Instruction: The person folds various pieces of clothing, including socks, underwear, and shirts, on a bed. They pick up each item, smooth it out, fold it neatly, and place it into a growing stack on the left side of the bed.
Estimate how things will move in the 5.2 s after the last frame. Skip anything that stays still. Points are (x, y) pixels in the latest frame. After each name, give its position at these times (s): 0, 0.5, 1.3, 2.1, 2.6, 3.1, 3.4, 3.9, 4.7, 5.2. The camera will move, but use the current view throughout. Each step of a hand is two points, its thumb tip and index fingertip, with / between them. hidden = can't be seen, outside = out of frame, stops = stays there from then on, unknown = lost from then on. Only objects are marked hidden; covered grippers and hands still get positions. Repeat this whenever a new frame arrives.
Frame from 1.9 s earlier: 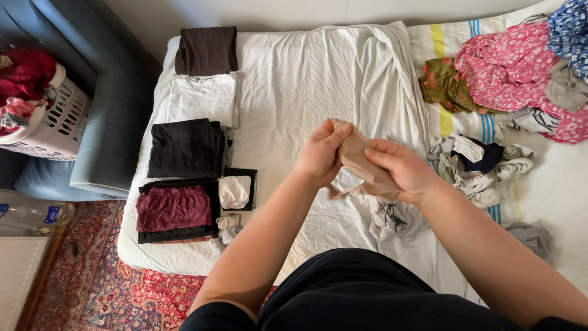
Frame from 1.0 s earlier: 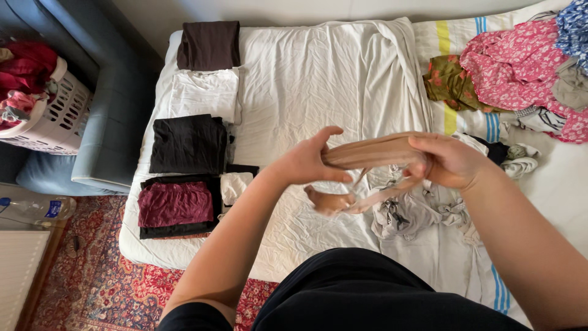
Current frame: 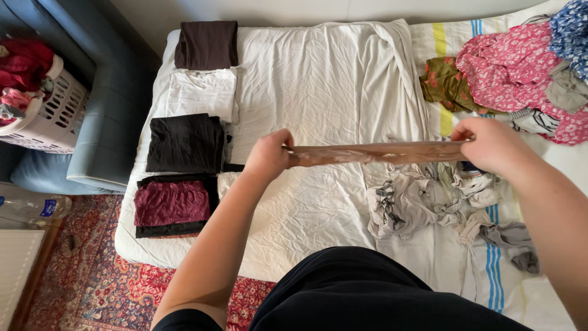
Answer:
beige bra: (375, 154) (380, 160) (368, 144) (371, 141) (330, 153) (344, 126) (311, 136) (382, 114) (404, 130) (355, 163)
left hand: (287, 152)/(288, 144) (275, 157)/(298, 154) (270, 125)/(258, 130) (262, 117)/(248, 125) (289, 81)/(284, 74) (304, 88)/(301, 83) (374, 144)/(375, 125) (346, 169)/(346, 143) (337, 158)/(335, 168) (326, 159)/(324, 152)
right hand: (467, 146)/(456, 138) (485, 144)/(464, 147) (476, 156)/(468, 153) (505, 153)/(486, 158) (388, 189)/(377, 192) (345, 108)/(339, 121) (337, 96)/(329, 114) (390, 88)/(374, 94) (429, 100)/(424, 107) (365, 132)/(361, 124)

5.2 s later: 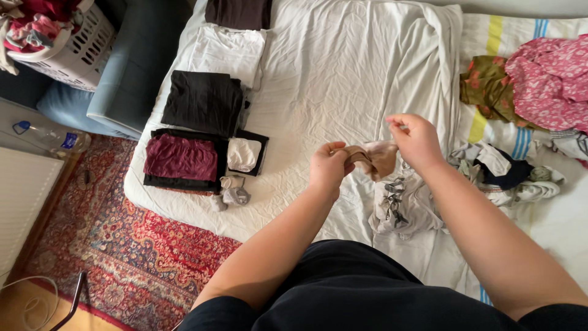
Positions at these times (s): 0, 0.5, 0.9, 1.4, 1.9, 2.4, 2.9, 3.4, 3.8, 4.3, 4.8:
beige bra: (375, 160) (341, 162) (338, 115) (377, 130) (396, 127) (374, 176) (402, 138) (383, 136) (380, 83) (422, 102) (440, 96)
left hand: (345, 152)/(344, 144) (336, 130)/(340, 123) (301, 77)/(297, 58) (388, 152)/(382, 134) (368, 142)/(366, 138) (350, 157)/(348, 156) (304, 121)/(301, 115) (331, 49)/(330, 44) (342, 16)/(332, 15) (418, 112)/(424, 89) (379, 125)/(393, 100)
right hand: (392, 128)/(388, 120) (352, 181)/(344, 157) (369, 144)/(362, 145) (384, 94)/(397, 74) (439, 130)/(435, 122) (421, 166)/(410, 160) (528, 157)/(537, 153) (426, 254)/(421, 245) (397, 131)/(408, 120) (419, 44)/(394, 81) (455, 66)/(438, 70)

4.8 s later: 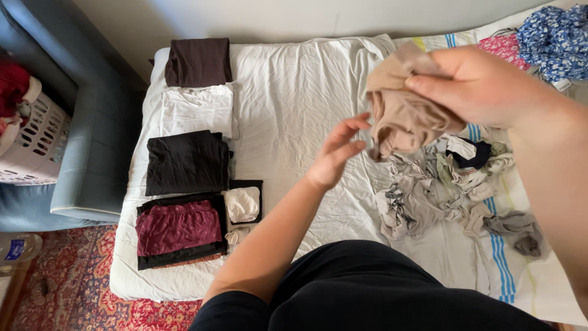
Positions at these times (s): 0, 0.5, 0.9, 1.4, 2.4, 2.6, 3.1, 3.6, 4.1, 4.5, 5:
beige bra: (406, 110) (450, 101) (379, 135) (292, 133) (239, 199) (238, 204) (240, 203) (232, 186) (233, 193) stops
light grey printed T-shirt: (407, 206) (407, 206) (407, 206) (407, 206) (407, 206) (407, 206) (407, 206) (407, 206) (407, 206) (407, 206) (463, 123)
left hand: (360, 144)/(365, 121) (370, 156)/(372, 171) (344, 155)/(336, 147) (290, 150)/(292, 141) (246, 211)/(240, 204) (249, 218)/(241, 212) (247, 222)/(243, 217) (247, 229)/(248, 230) (274, 227)/(277, 228) (298, 220)/(299, 222) (333, 226)/(331, 222)
right hand: (412, 86)/(399, 91) (483, 66)/(469, 66) (389, 116)/(399, 98) (310, 187)/(295, 170) (264, 188)/(261, 189) (261, 195)/(257, 193) (262, 191)/(261, 191) (242, 208)/(231, 196) (322, 212)/(328, 203) (397, 236)/(401, 232) (387, 224)/(391, 222)

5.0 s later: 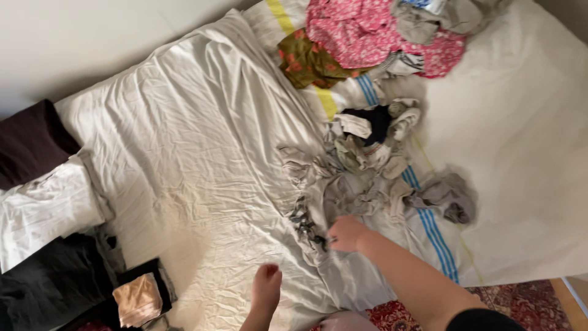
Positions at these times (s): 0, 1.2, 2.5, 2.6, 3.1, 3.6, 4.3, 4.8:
light grey printed T-shirt: (322, 211) (300, 266) (255, 250) (265, 242) (261, 323) (275, 291) (241, 250) (252, 292)
left hand: (281, 273)/(279, 266) (243, 271)/(228, 281) outside (58, 325)/(42, 301) outside (98, 314)/(91, 305) outside outside
right hand: (333, 246)/(336, 240) (345, 224)/(360, 219) (392, 131)/(371, 116) (389, 131)/(361, 111) (405, 235)/(355, 206) (400, 170)/(405, 156) (363, 130)/(388, 129) (383, 165)/(373, 151)

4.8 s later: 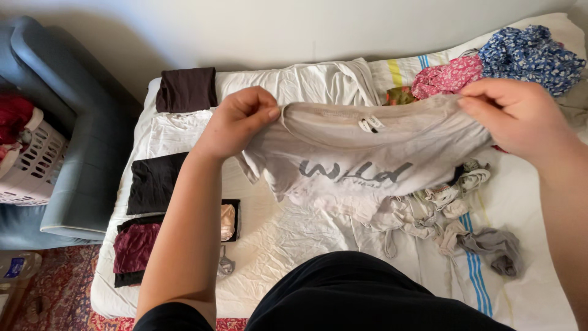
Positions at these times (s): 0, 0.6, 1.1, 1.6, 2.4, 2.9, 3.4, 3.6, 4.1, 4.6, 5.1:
light grey printed T-shirt: (360, 161) (360, 171) (362, 170) (362, 151) (348, 151) (334, 147) (341, 135) (327, 141) (289, 87) (298, 159) (303, 185)
left hand: (279, 112)/(278, 116) (274, 103)/(271, 103) (294, 114)/(304, 123) (365, 106)/(359, 92) (382, 83)/(352, 79) (300, 100)/(295, 91) (298, 103)/(287, 101) (284, 92)/(283, 86) (256, 41)/(250, 36) (282, 199)/(285, 197) (289, 231)/(289, 231)
right hand: (465, 107)/(461, 102) (456, 112)/(454, 111) (423, 96)/(424, 96) (369, 88)/(363, 91) (393, 130)/(376, 124) (398, 118)/(394, 113) (411, 111)/(415, 92) (386, 118)/(385, 110) (341, 57)/(345, 50) (345, 197)/(339, 190) (342, 240)/(338, 236)

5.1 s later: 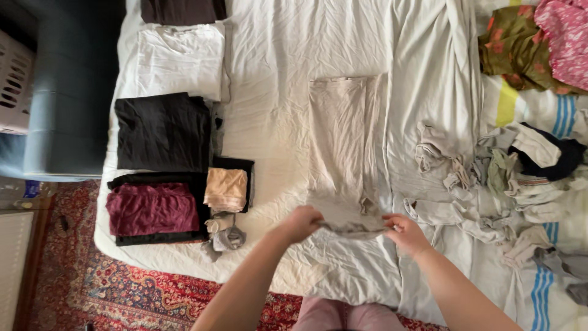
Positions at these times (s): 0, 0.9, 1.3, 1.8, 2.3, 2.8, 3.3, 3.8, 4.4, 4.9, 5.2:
light grey printed T-shirt: (346, 156) (342, 150) (341, 193) (342, 163) (336, 173) (254, 166) (188, 128) (188, 143) (159, 134) stops
left hand: (321, 226)/(320, 224) (311, 201)/(311, 204) (298, 231)/(302, 236) (298, 147)/(306, 155) (310, 187)/(311, 187) (216, 173)/(219, 165) (150, 150)/(151, 143) (149, 160)/(138, 155) (287, 204)/(290, 191) (334, 239)/(332, 231) (333, 231)/(329, 226)
right hand: (388, 233)/(384, 226) (363, 200)/(365, 203) (377, 240)/(384, 235) (385, 146)/(383, 149) (364, 184)/(362, 184) (287, 158)/(285, 157) (200, 140)/(207, 139) (222, 165)/(226, 167) (389, 235)/(386, 236) (507, 205)/(521, 204) (539, 182)/(544, 182)

